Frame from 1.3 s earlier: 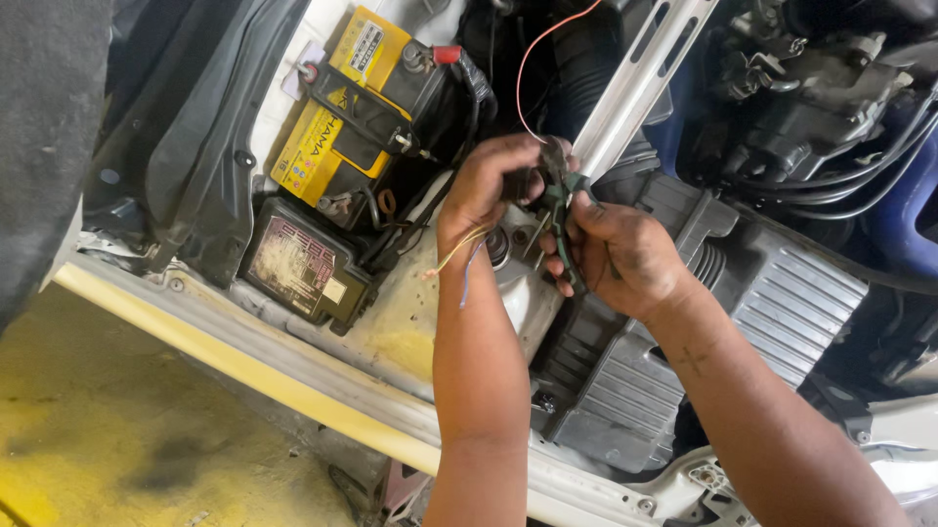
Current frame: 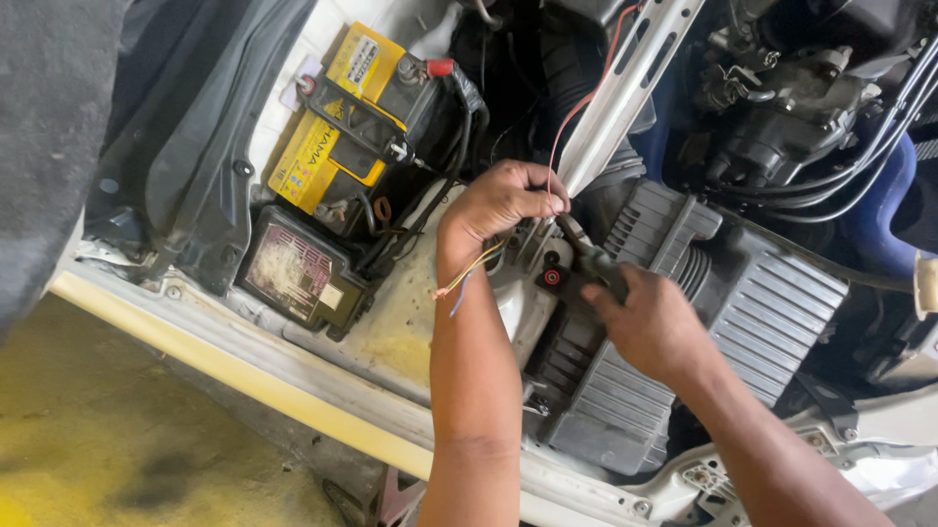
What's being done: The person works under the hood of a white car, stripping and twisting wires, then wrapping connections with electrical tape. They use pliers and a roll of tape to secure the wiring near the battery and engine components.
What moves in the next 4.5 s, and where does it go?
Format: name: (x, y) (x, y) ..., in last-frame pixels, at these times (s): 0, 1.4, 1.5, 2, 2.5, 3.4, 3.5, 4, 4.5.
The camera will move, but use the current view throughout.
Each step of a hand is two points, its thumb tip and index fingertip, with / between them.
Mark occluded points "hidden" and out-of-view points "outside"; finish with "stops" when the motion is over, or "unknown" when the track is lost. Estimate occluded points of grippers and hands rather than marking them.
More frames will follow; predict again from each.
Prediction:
green-handled pliers: (594, 261) (889, 440) (886, 473) (578, 152) (655, 172) (643, 219) (610, 203) (589, 175) (584, 146)
black relay with colored wires: (513, 231) (522, 212) (528, 211) (531, 213) (539, 205) (522, 200) (523, 204) (521, 207) (527, 196)
left hand: (556, 206)/(566, 203) (551, 171)/(557, 174) (547, 169)/(553, 169) (561, 178)/(566, 174) (563, 167)/(566, 169) (538, 160)/(544, 153) (541, 161)/(547, 156) (545, 166)/(552, 152) (542, 151)/(550, 159)
right hand: (598, 294)/(614, 302) (859, 452)/(819, 428) (846, 461)/(827, 441) (608, 161)/(592, 147) (648, 212)/(652, 183) (640, 266)/(664, 254) (601, 235)/(628, 224) (592, 219)/(620, 210) (584, 187)/(616, 185)

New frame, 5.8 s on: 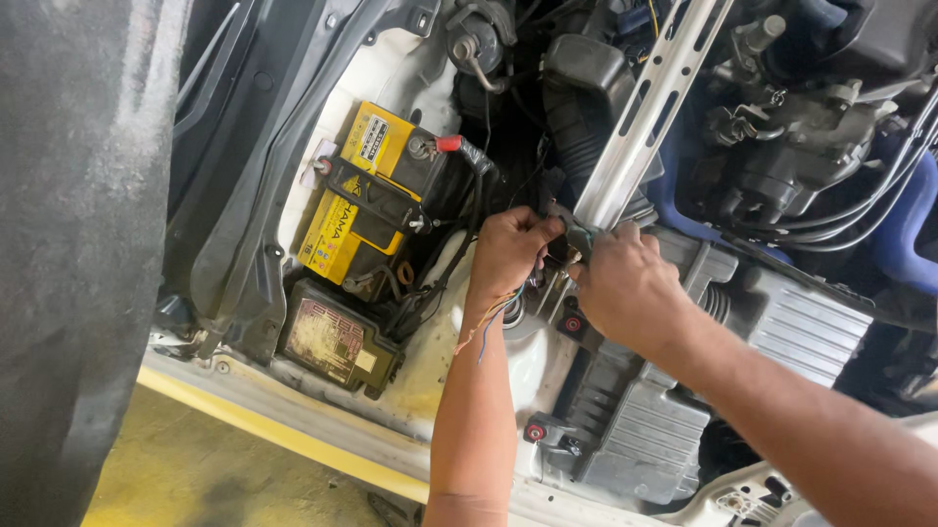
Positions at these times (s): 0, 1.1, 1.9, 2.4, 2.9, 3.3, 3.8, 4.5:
green-handled pliers: (576, 236) (739, 376) (794, 420) stops
black relay with colored wires: (533, 272) (520, 271) (520, 265) (518, 272) (520, 270) (508, 286) (518, 263) (519, 267)
left hand: (563, 222)/(549, 242) (531, 226)/(536, 218) (527, 223)/(534, 221) (527, 218)/(534, 217) stops
right hand: (577, 273)/(603, 263) (728, 406)/(762, 407) (530, 377)/(537, 349) (507, 345)/(503, 341) (524, 329)/(530, 315) (511, 318)/(507, 304) (520, 271)/(532, 261) (521, 300)/(525, 290)

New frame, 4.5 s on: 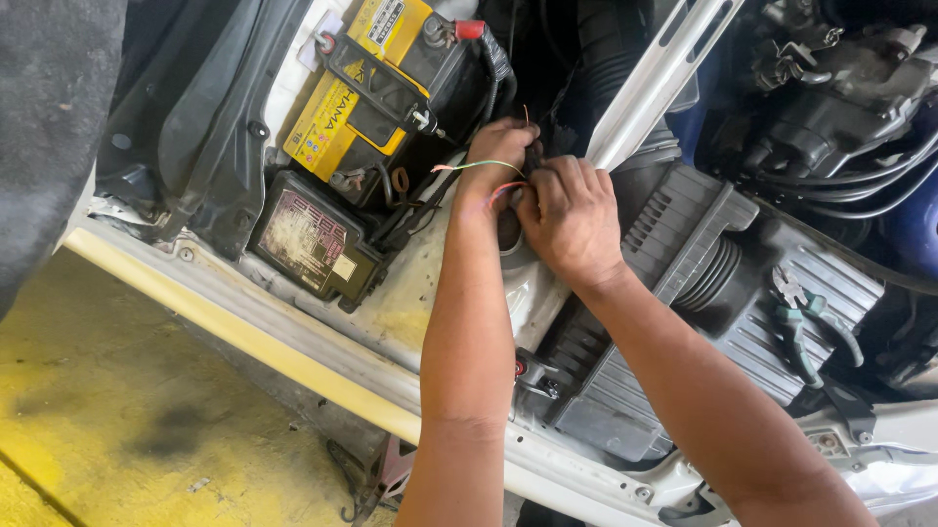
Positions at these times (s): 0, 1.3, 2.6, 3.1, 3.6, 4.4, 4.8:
right hand: (527, 191)/(534, 178) (561, 124)/(553, 110) (539, 114)/(544, 101) (550, 128)/(545, 108) (551, 122)/(548, 112) (536, 119)/(544, 88) (537, 132)/(543, 119)

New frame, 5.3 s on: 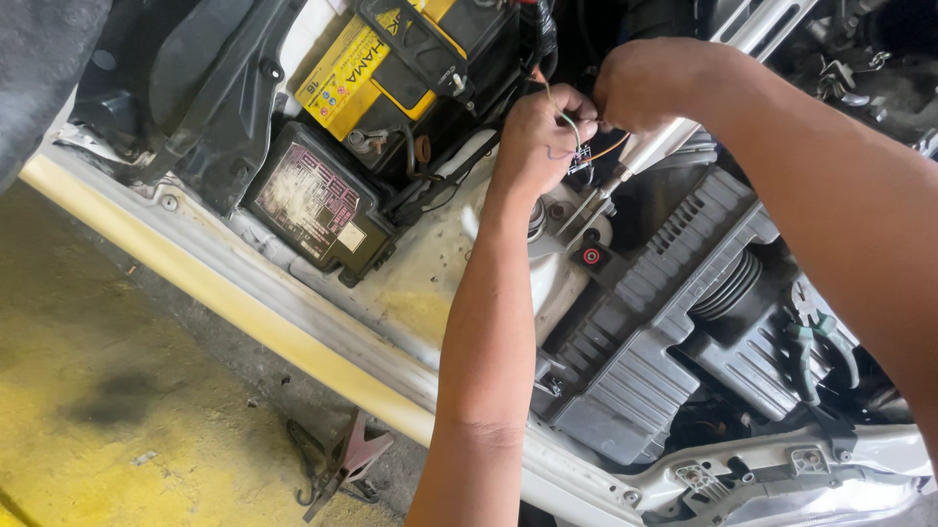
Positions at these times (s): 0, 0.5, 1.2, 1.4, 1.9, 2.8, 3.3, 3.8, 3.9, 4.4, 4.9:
right hand: (632, 114)/(624, 118) (616, 123)/(612, 122) (641, 130)/(615, 117) (636, 134)/(617, 118) (627, 111)/(621, 106) (618, 108)/(628, 73) (624, 127)/(635, 124) (626, 136)/(608, 115) (641, 133)/(624, 116) (639, 126)/(617, 116) (613, 108)/(618, 107)

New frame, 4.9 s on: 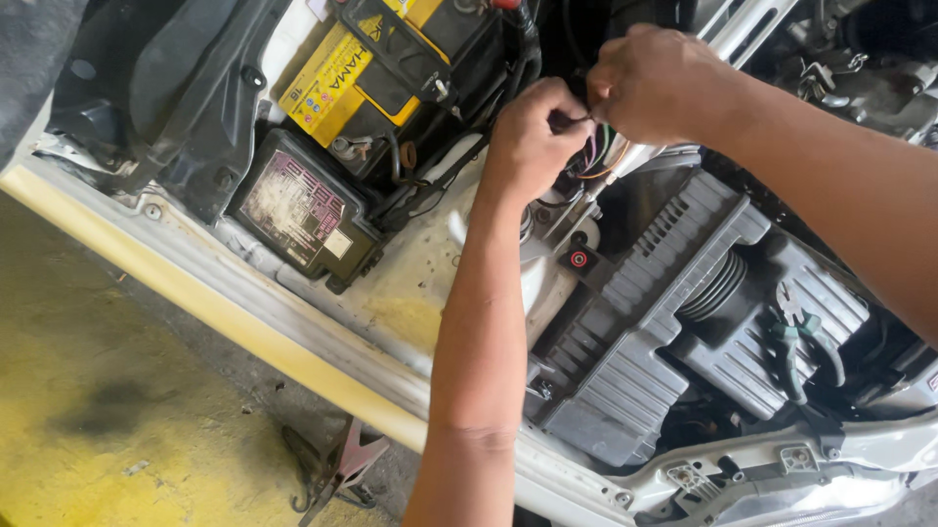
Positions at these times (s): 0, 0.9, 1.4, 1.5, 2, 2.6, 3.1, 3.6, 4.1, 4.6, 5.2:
left hand: (587, 124)/(573, 116) (589, 124)/(593, 121) (583, 135)/(579, 129) (586, 138)/(579, 132) (625, 153)/(615, 130) (578, 124)/(571, 124) (585, 405)/(584, 394) outside outside outside outside
right hand: (599, 108)/(605, 108) (596, 109)/(594, 88) (609, 133)/(611, 116) (625, 137)/(629, 135) (804, 342)/(795, 331) (896, 513)/(894, 495) (788, 515)/(844, 486) outside outside outside outside

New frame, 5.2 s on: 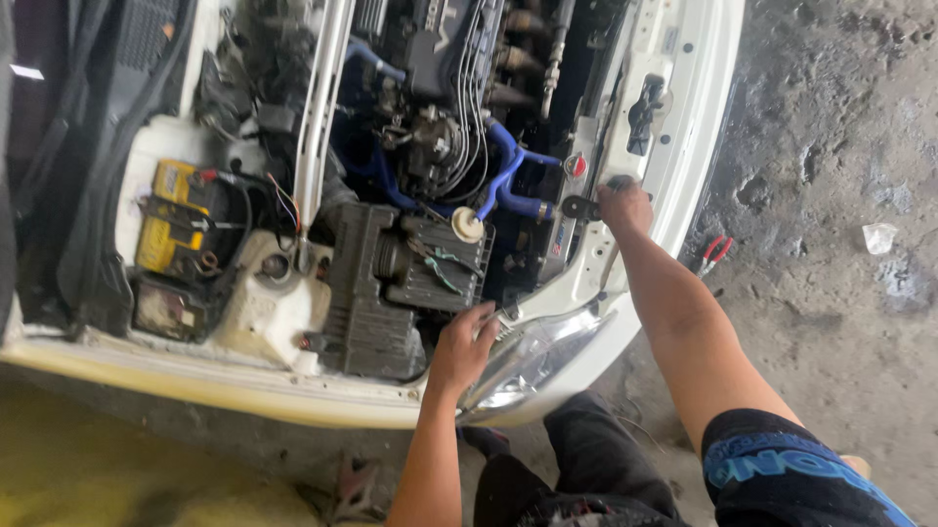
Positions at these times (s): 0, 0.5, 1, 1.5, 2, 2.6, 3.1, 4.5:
roll of black electrical tape: (621, 186) (542, 293) (440, 469) outside outside outside outside outside
left hand: (494, 320)/(489, 302) (541, 343)/(525, 273) outside/(402, 514) outside outside outside outside outside
right hand: (599, 187)/(616, 186) (550, 330)/(549, 307) outside/(434, 496) outside outside outside outside outside

